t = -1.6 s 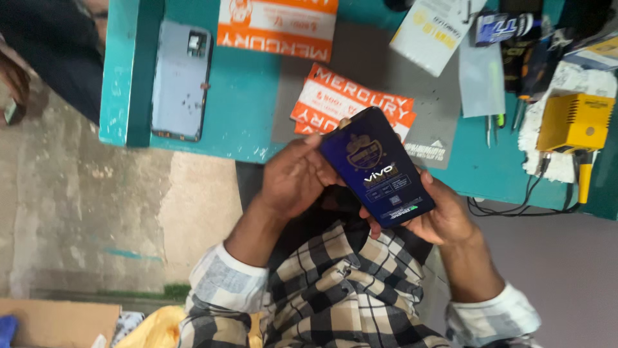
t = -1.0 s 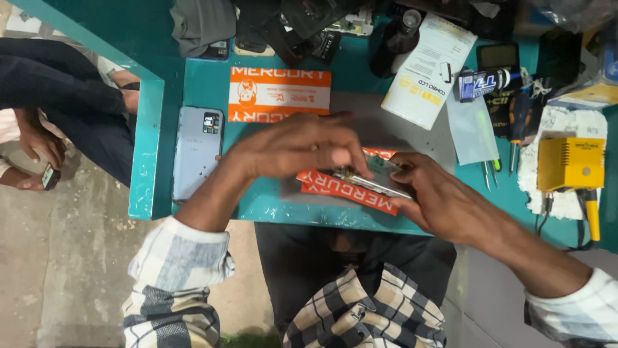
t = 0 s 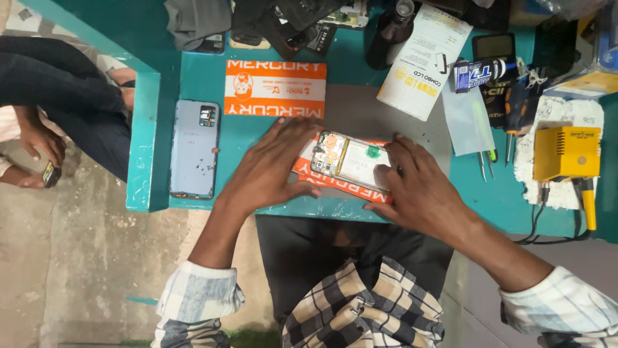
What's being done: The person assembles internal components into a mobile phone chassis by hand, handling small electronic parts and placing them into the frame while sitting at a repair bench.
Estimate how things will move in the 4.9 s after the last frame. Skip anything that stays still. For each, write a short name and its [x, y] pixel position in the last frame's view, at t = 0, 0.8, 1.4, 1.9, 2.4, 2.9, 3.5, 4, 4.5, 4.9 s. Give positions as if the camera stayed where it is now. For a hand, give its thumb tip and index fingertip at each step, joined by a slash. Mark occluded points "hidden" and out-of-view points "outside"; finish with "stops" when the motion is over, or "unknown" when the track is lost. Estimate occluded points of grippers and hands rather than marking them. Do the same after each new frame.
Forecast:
open phone chassis with screen: [355, 163] [362, 167] [359, 160] [343, 164] [320, 164] stops
light blue phone back cover: [195, 149] [195, 149] [195, 149] [195, 149] [195, 149] [195, 149] [174, 161] [179, 161] stops
orange and white Mercury card: [343, 169] [349, 166] [346, 160] [284, 175] stops
left hand: [317, 195]/[315, 128] [314, 192]/[314, 126] [316, 184]/[312, 124] [226, 139]/[230, 127] [247, 238]/[243, 212] [184, 224]/[166, 215] [186, 210]/[158, 206] [194, 212]/[163, 206] stops
right hand: [370, 208]/[390, 173] [383, 200]/[376, 159] [365, 189]/[368, 151] [366, 185]/[368, 153] [322, 217]/[314, 209] [185, 145]/[182, 132] [172, 121]/[177, 114] [170, 122]/[177, 115] [173, 118]/[178, 115] [176, 111]/[179, 113]

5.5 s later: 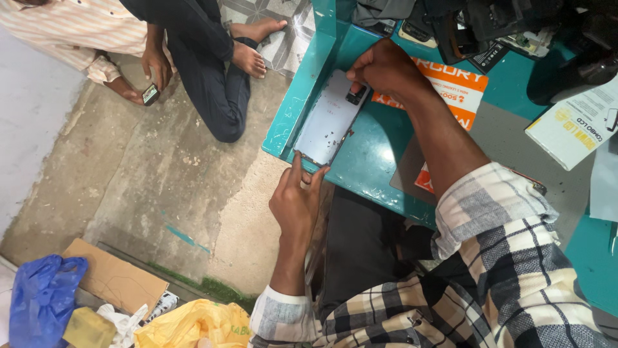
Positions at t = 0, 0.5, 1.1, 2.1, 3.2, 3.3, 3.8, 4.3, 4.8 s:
light blue phone back cover: [330, 118] [332, 118] [333, 116] [341, 108] [445, 96] [446, 94] [441, 94] [437, 94] [431, 99]
left hand: [326, 172]/[298, 150] [328, 173]/[299, 151] [327, 174]/[298, 152] [325, 173]/[298, 151] [333, 173]/[309, 153] [333, 173]/[308, 153] [334, 172]/[310, 153] [334, 171]/[308, 150] [323, 171]/[298, 148]
right hand: [352, 75]/[351, 75] [351, 74]/[352, 74] [354, 71]/[354, 73] [369, 67]/[366, 67] [500, 76]/[501, 78] [501, 74]/[502, 78] [493, 71]/[501, 75] [484, 69]/[502, 62] [463, 54]/[466, 45]

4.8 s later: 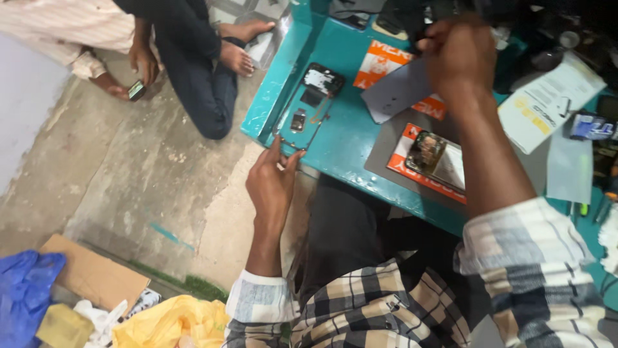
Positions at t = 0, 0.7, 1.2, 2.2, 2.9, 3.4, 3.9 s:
small black camera lens cover: [311, 98] [311, 98] [311, 98] [311, 98] [308, 123] [332, 169] [378, 189]
left hand: [302, 155]/[278, 133] [297, 159]/[275, 137] [296, 160]/[277, 138] [296, 159]/[278, 135] [283, 155]/[276, 140] [354, 171]/[363, 152] [423, 192]/[429, 171]
right hand: [430, 41]/[432, 33] [297, 142]/[292, 140] [300, 142]/[294, 140] [398, 56]/[399, 53] [305, 133]/[306, 108] [369, 180]/[374, 169] outside

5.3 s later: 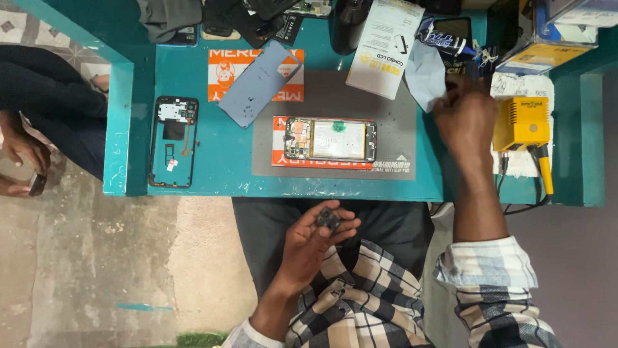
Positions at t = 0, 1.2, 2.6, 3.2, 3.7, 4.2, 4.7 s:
small black camera lens cover: [328, 219] [324, 216] [312, 219] [268, 215] [265, 217] stops
green and black brush: hidden [364, 246] [359, 240] [333, 179] [331, 180] [325, 175] [326, 168]
blue glue tube: [444, 40] [431, 51] stops
left hand: [324, 225]/[336, 202] [319, 226]/[336, 195] [311, 236]/[323, 202] [269, 219]/[269, 197] [265, 219]/[264, 196] [264, 220]/[264, 198] [261, 223]/[262, 199]
right hand: [440, 103]/[448, 79] [389, 258]/[363, 232] [374, 254]/[352, 234] [351, 201]/[322, 172] [351, 199]/[320, 170] [348, 197]/[317, 168] [336, 192]/[306, 164]

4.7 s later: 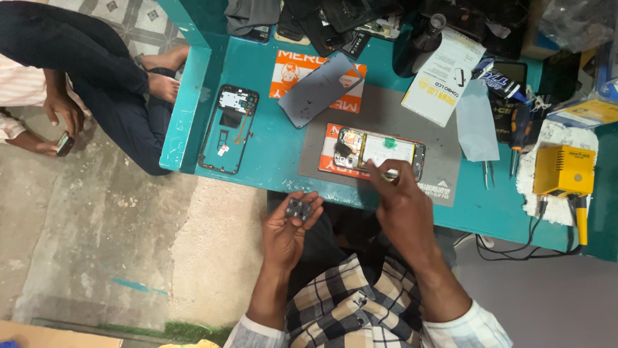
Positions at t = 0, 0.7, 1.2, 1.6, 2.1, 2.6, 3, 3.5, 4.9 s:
small black camera lens cover: [298, 210] [294, 207] [293, 206] [293, 209] [299, 207] [353, 193] [365, 202] [381, 219] [350, 156]
green and black brush: [384, 172] [372, 190] [390, 173] [384, 182] [368, 194] [500, 162] [512, 149] stops
left hand: [298, 213]/[301, 191] [296, 210]/[296, 190] [294, 211]/[295, 192] [294, 211]/[296, 192] [298, 212]/[301, 189] [359, 203]/[357, 182] [367, 205]/[365, 189] [378, 227]/[380, 205] [336, 167]/[334, 123]
right hand: [381, 199]/[360, 165] [384, 214]/[365, 178] [402, 201]/[379, 170] [393, 203]/[371, 174] [383, 212]/[361, 186] [498, 178]/[502, 161] [398, 194]/[373, 194] [382, 233]/[395, 210] [346, 172]/[356, 148]

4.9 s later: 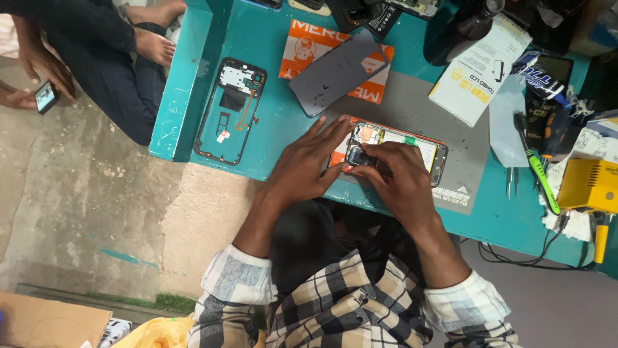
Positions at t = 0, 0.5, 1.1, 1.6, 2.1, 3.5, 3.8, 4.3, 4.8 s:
small black camera lens cover: [361, 156] [366, 163] [365, 169] [362, 151] stops
left hand: [344, 165]/[348, 118] [339, 157]/[345, 131] [357, 185]/[357, 175] [332, 162]/[334, 145] [344, 164]/[352, 138] [346, 159]/[354, 140] stops
right hand: [355, 172]/[369, 148] [358, 176]/[380, 149] [364, 187]/[374, 164] [365, 164]/[370, 153] [363, 168]/[360, 153] [374, 172]/[365, 154] [371, 167]/[366, 151] [378, 164]/[369, 149] [369, 166]/[374, 137]

